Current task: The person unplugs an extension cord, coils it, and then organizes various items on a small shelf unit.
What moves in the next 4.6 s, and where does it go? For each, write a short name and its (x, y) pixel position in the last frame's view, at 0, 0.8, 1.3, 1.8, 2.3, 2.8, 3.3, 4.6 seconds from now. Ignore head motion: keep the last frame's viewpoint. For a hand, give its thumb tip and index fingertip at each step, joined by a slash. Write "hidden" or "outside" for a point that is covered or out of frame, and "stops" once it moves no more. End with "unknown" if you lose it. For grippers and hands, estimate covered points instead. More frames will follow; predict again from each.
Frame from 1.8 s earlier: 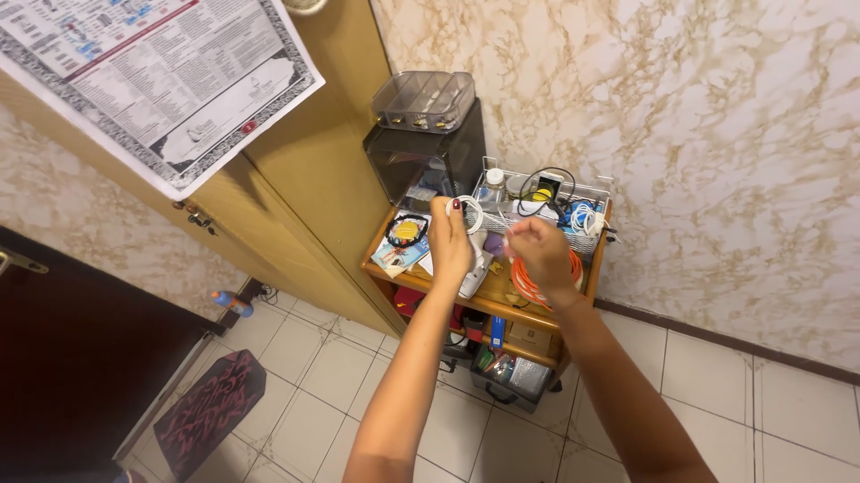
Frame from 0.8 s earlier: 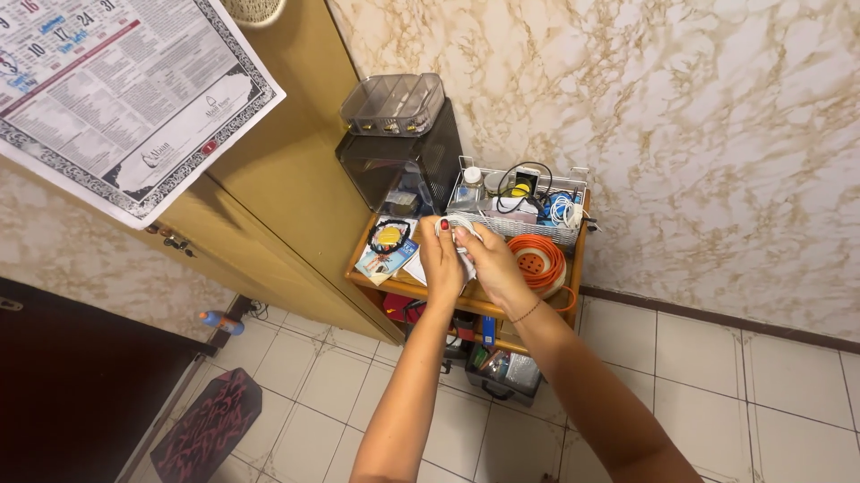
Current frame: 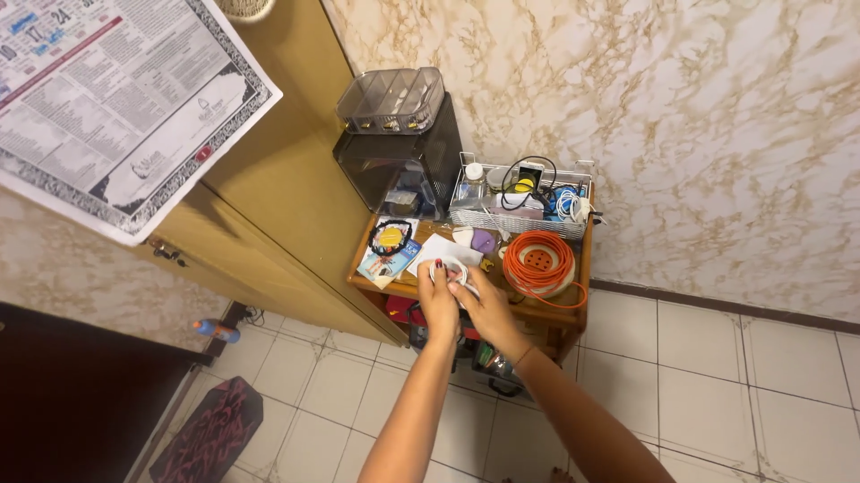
small white cable: (450, 271) (566, 193) (567, 164) (568, 168) (579, 163) (569, 174) (573, 170) hidden
black cable: (528, 181) (528, 181) (535, 179) (533, 170) (526, 134) (526, 72) (429, 28) (379, 208)
left hand: (439, 264)/(448, 268) (526, 211)/(519, 204) (526, 206)/(531, 196) (525, 191)/(529, 188) (518, 146)/(530, 141) (533, 76)/(547, 66) (467, 4)/outside (383, 201)/(390, 191)
right hand: (445, 283)/(450, 267) (565, 207)/(566, 203) (567, 178)/(571, 179) (565, 180)/(570, 185) (576, 174)/(580, 177) (563, 184)/(566, 187) (564, 182)/(568, 185) (529, 185)/(547, 200)

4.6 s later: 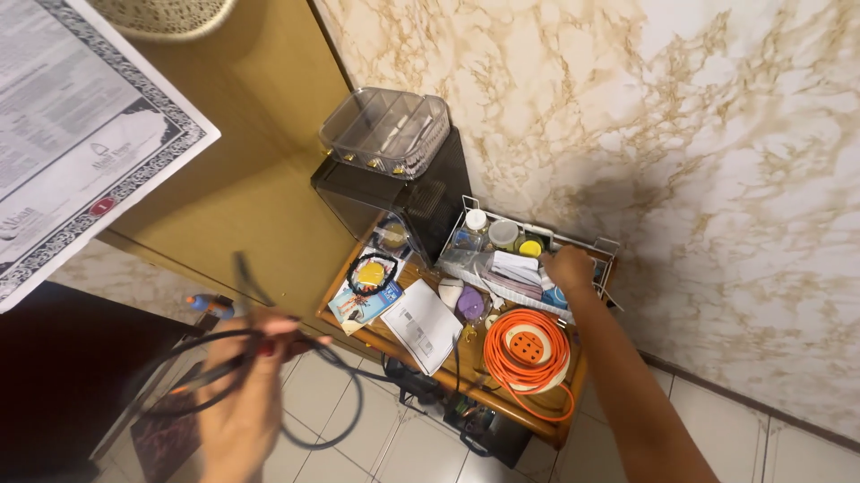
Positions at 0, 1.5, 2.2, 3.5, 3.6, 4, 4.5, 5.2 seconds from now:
black cable: (255, 365) (391, 459) outside outside (395, 480) (397, 444) outside (342, 438)
left hand: (272, 346)/(292, 325) (158, 441)/(148, 476) outside (302, 429)/(350, 433) (348, 441)/(375, 462) (413, 387)/(436, 383) outside (291, 376)/(364, 329)
right hand: (539, 253)/(557, 276) (545, 414)/(540, 424) outside (464, 452)/(466, 477) (456, 447)/(479, 472) (401, 423)/(426, 410) (447, 471)/outside (393, 448)/(388, 471)

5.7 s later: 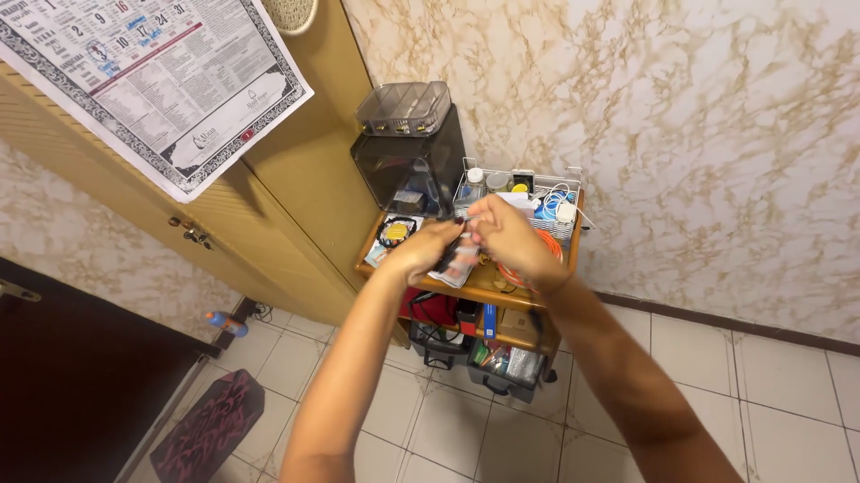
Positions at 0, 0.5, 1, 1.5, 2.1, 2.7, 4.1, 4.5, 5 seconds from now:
black cable: (454, 241) (439, 227) (465, 250) (434, 231) (473, 286) (473, 274) (461, 258) (465, 234) (478, 250)
left hand: (467, 225)/(477, 229) (426, 188)/(468, 189) (468, 228)/(482, 241) (443, 204)/(449, 190) (472, 308)/(492, 323) (469, 271)/(470, 250) (444, 236)/(447, 243) (460, 241)/(455, 231) (464, 237)/(463, 233)
right hand: (476, 225)/(468, 215) (463, 283)/(469, 280) (476, 235)/(479, 218) (447, 282)/(445, 263) (482, 309)/(456, 282) (474, 284)/(479, 281) (481, 252)/(470, 245) (479, 243)/(478, 237) (471, 239)/(466, 223)

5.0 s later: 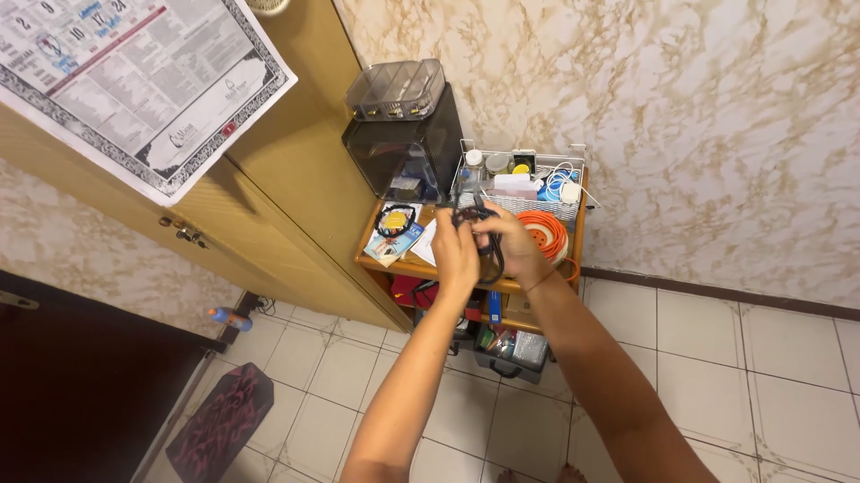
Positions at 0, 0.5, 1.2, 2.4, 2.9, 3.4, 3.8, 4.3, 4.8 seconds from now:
black cable: (480, 239) (464, 234) (507, 177) (584, 147) (599, 146) (556, 182) (555, 192) (561, 183) (561, 183)
white charger with cable: (564, 185) (564, 185) (564, 185) (557, 185) (547, 150) (485, 156) (468, 164) (468, 141) (407, 223)
left hand: (464, 226)/(463, 222) (454, 218)/(455, 224) (497, 160)/(504, 154) (566, 190)/(563, 183) (541, 159)/(548, 154) (474, 165)/(474, 157) (458, 170)/(457, 160) (457, 145)/(459, 135) (383, 238)/(393, 201)
right hand: (472, 228)/(466, 211) (464, 193)/(460, 199) (499, 144)/(508, 138) (584, 124)/(590, 129) (605, 122)/(611, 131) (541, 172)/(550, 168) (545, 176)/(546, 169) (492, 178)/(495, 145) (535, 176)/(527, 174)

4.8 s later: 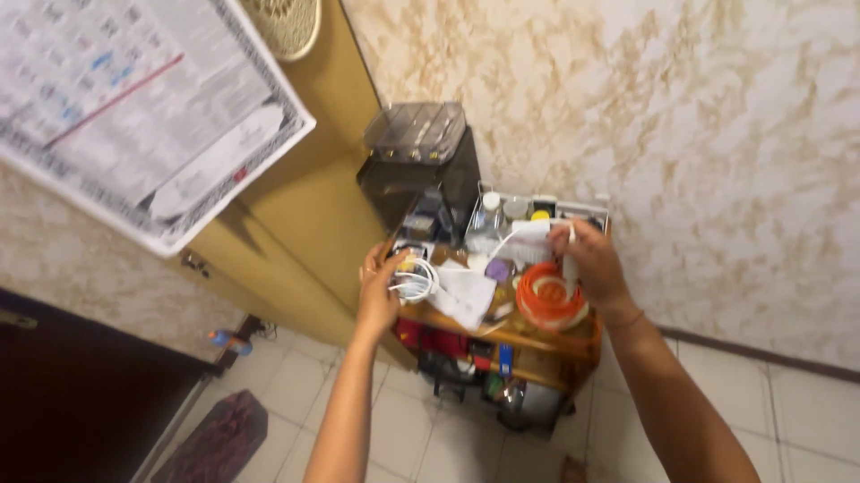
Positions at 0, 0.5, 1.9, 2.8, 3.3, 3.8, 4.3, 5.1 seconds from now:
white charger with cable: (422, 279) (497, 402) (425, 338) (505, 317) (510, 294) (475, 293) (497, 265) (520, 262)
left hand: (394, 290)/(407, 252) (355, 391)/(351, 366) (224, 269)/(214, 244) (480, 234)/(495, 221) (484, 262)/(502, 253) (456, 215)/(481, 203) (483, 204)/(510, 215) (507, 210)/(540, 230)
right hand: (563, 239)/(554, 235) (544, 312)/(524, 307) (679, 402)/(692, 410) (526, 340)/(527, 370) (494, 210)/(512, 229) (502, 305)/(502, 315) (489, 204)/(490, 219) (525, 204)/(518, 220)

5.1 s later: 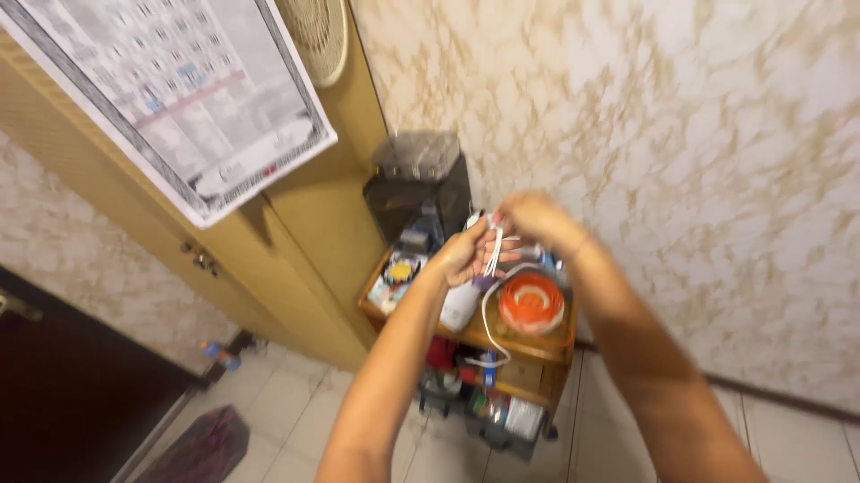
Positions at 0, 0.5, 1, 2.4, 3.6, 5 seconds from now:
white charger with cable: (493, 252) (478, 225) (489, 268) (483, 266) (489, 260) (495, 269)
left hand: (486, 215)/(514, 235) (469, 195)/(485, 193) (487, 224)/(498, 248) (485, 239)/(505, 263) (491, 236)/(475, 242) (486, 239)/(482, 254)
right hand: (501, 211)/(495, 225) (500, 257)/(503, 262) (477, 249)/(482, 262) (521, 270)/(529, 279) (513, 291)/(516, 282) (500, 270)/(486, 258)

